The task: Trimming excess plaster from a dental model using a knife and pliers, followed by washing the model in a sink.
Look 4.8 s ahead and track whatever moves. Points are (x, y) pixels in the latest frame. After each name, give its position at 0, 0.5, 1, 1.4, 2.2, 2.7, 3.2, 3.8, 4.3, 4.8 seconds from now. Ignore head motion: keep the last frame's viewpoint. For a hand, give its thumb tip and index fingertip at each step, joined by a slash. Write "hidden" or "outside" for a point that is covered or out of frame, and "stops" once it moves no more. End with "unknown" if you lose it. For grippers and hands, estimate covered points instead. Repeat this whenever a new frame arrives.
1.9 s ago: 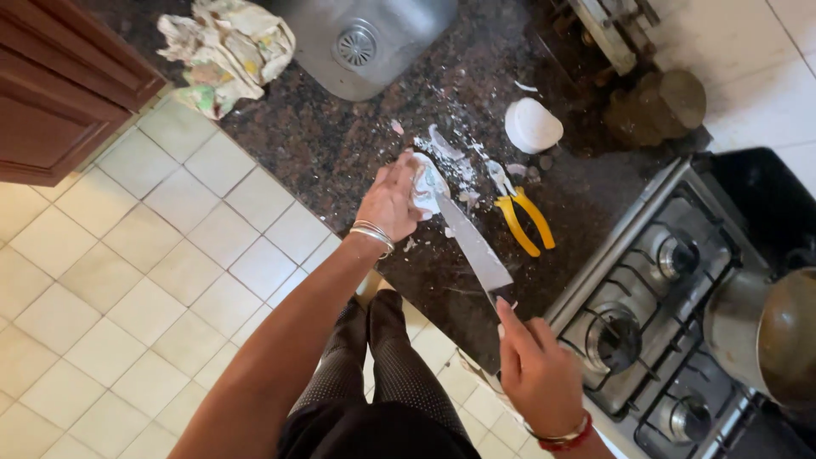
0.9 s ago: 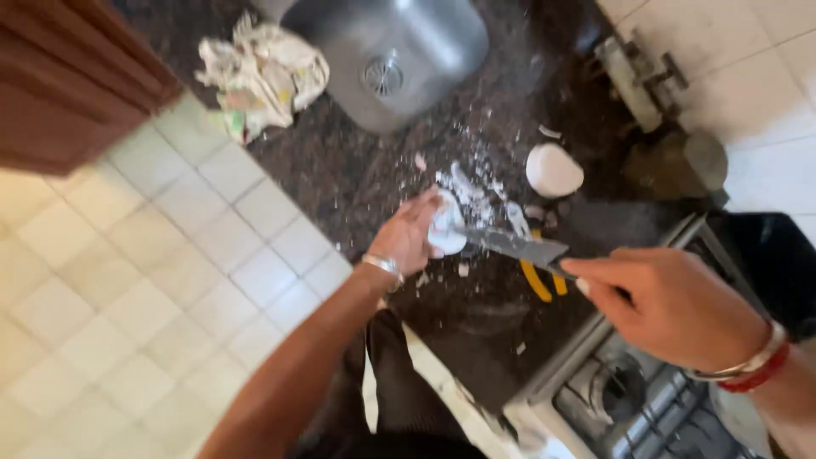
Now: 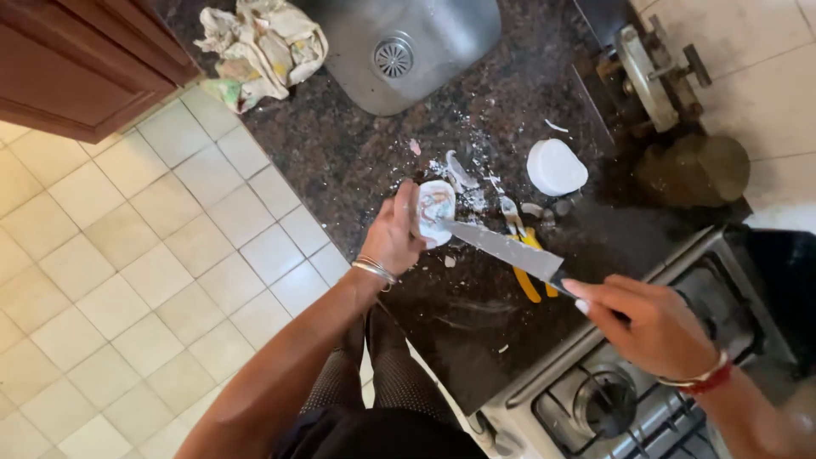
large kitchen knife with black handle: (525, 258) (534, 271) (558, 227) (531, 187) (529, 196) stops
pink dental model crusted with plaster: (436, 204) (440, 203) (435, 199) (432, 187) (486, 210) (490, 231) (491, 227) (480, 225) (484, 227) (461, 219)
left hand: (423, 244)/(408, 181) (420, 231)/(429, 192) (419, 207)/(425, 187) (434, 183)/(436, 177) (470, 222)/(477, 207) (486, 230)/(489, 220) (482, 228)/(480, 218) (479, 227)/(476, 213) (484, 226)/(486, 211) (465, 225)/(466, 211)
right hand: (588, 305)/(568, 273) (587, 320)/(576, 294) (596, 296)/(590, 274) (545, 252)/(544, 235) (503, 208)/(495, 207) (513, 225)/(505, 225) (525, 214)/(504, 217) (505, 223)/(498, 212) (508, 219)/(498, 216) (520, 225)/(518, 225)

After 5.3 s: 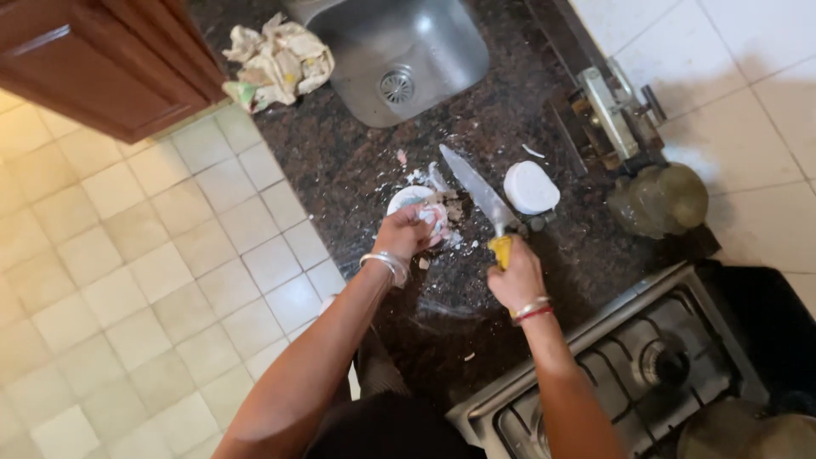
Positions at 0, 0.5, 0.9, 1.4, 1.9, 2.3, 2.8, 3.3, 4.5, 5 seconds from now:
yellow-handled pliers: (501, 249) (475, 255) (474, 258) (479, 251) (474, 252) (471, 252) (462, 255) (476, 252) (478, 250) (473, 256)
pink dental model crusted with plaster: (433, 219) (435, 215) (438, 221) (440, 213) (433, 208) (436, 213) (439, 202) (434, 208) (432, 213) (429, 218)
right hand: (495, 267)/(501, 246) (483, 271)/(471, 238) (486, 272)/(471, 245) (488, 265)/(478, 239) (479, 266)/(473, 235) (478, 265)/(473, 243) (462, 269)/(464, 245) (482, 267)/(477, 237) (486, 264)/(480, 237) (485, 269)/(478, 248)

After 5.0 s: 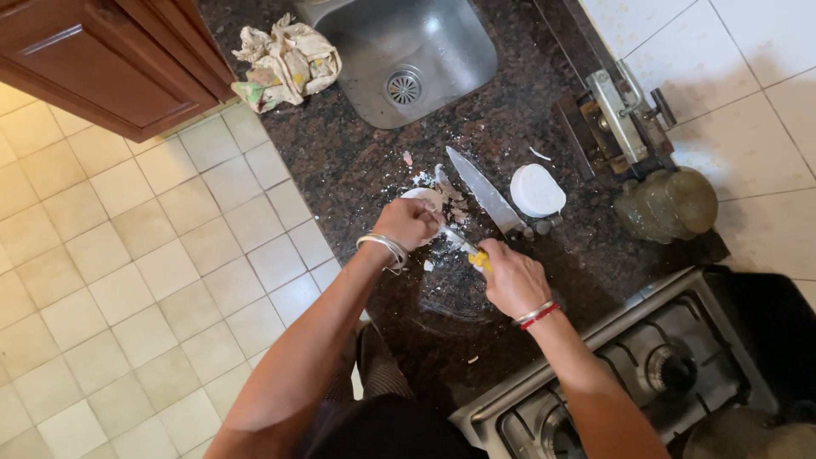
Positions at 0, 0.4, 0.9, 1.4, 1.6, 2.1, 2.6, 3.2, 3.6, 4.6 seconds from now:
yellow-handled pliers: (477, 258) (482, 253) (480, 253) (473, 261) (471, 259) (489, 243) (483, 251) (474, 254) (466, 263) (475, 253)
right hand: (489, 271)/(482, 250) (489, 265)/(487, 242) (492, 266)/(489, 245) (483, 275)/(480, 257) (483, 275)/(481, 255) (493, 260)/(495, 227) (488, 266)/(486, 237) (484, 270)/(483, 252) (465, 270)/(467, 259) (471, 261)/(475, 242)

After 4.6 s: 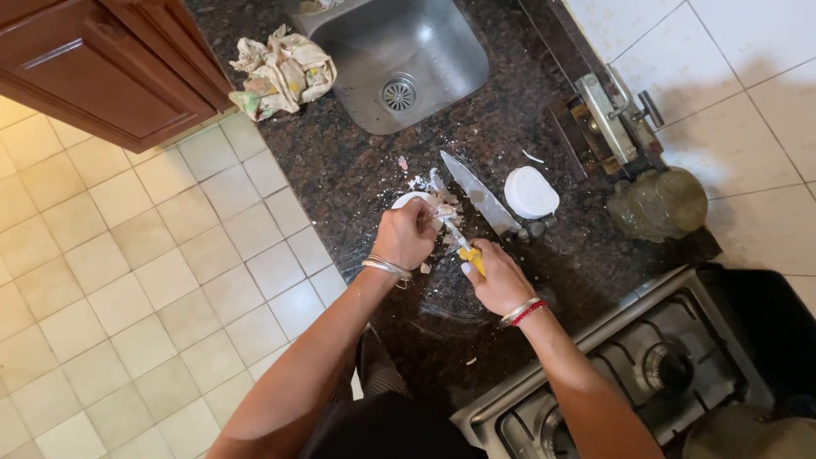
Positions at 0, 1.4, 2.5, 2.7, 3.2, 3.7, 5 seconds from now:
left hand: (432, 229)/(433, 218) (434, 215)/(433, 214) (430, 228)/(433, 213) (430, 229)/(433, 212) (429, 233)/(436, 228) (435, 237)/(440, 231) (433, 245)/(440, 242)
right hand: (467, 264)/(471, 245) (461, 265)/(470, 251) (469, 270)/(472, 252) (476, 273)/(478, 251) (471, 273)/(474, 258) (474, 270)/(476, 251) (483, 270)/(479, 252)

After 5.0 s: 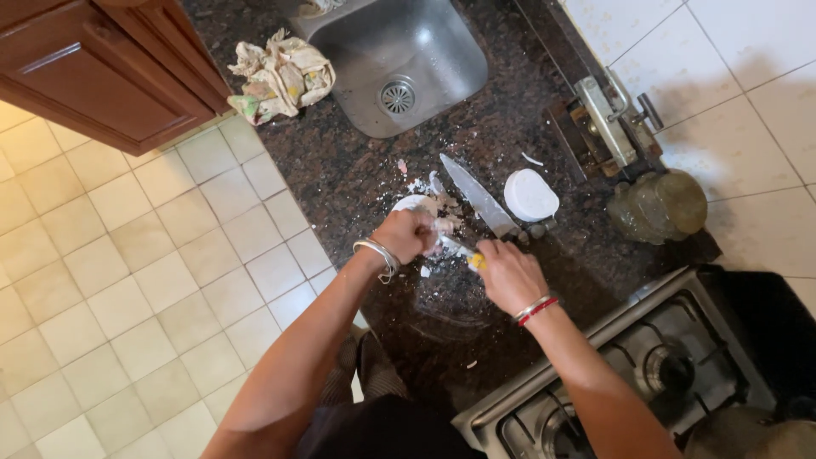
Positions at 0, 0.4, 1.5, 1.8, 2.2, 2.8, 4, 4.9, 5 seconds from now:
yellow-handled pliers: (476, 260) (470, 261) (466, 265) (463, 267) (470, 264) (473, 262) (479, 261) (481, 306) (481, 306)
pink dental model crusted with plaster: (436, 228) (435, 231) (429, 235) (430, 235) (433, 226) (433, 233) (433, 238) (450, 232) (454, 231)
left hand: (434, 247)/(440, 244) (434, 242)/(437, 235) (432, 242)/(435, 232) (433, 244)/(434, 234) (434, 240)/(435, 226) (433, 247)/(438, 242) (436, 248)/(443, 242) (450, 244)/(454, 231) (444, 246)/(448, 220)
right hand: (484, 272)/(480, 255) (477, 274)/(474, 259) (477, 276)/(472, 256) (474, 280)/(471, 263) (482, 277)/(481, 258) (484, 273)/(483, 256) (496, 268)/(486, 252) (466, 245)/(446, 221) (477, 239)/(462, 218)

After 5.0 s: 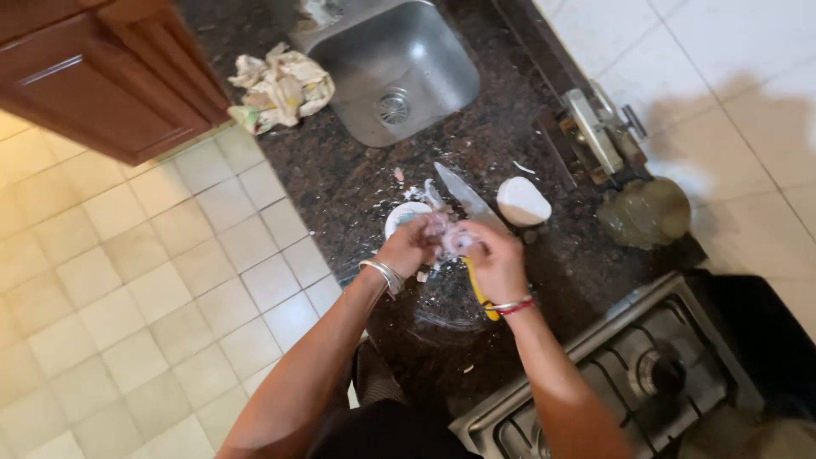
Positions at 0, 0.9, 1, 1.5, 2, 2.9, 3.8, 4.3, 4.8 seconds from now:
yellow-handled pliers: (477, 280) (477, 280) (477, 280) (477, 280) (478, 262) (488, 257) (481, 266) (486, 256) (479, 265)
pink dental model crusted with plaster: (450, 236) (448, 229) (450, 228) (457, 239) (444, 233) (443, 239) (435, 250) stops
left hand: (441, 251)/(444, 226) (461, 247)/(455, 210) (463, 245)/(452, 204) (458, 249)/(457, 227) (447, 232)/(456, 217) (446, 245)/(453, 230) (437, 249)/(446, 239) (432, 241)/(437, 231) (433, 251)/(439, 239)
right hand: (473, 243)/(458, 223) (487, 244)/(495, 214) (477, 246)/(480, 233) (485, 242)/(470, 236) (473, 286)/(490, 255) (501, 264)/(484, 238) (489, 272)/(470, 247) (490, 267)/(478, 238) (489, 274)/(470, 249)

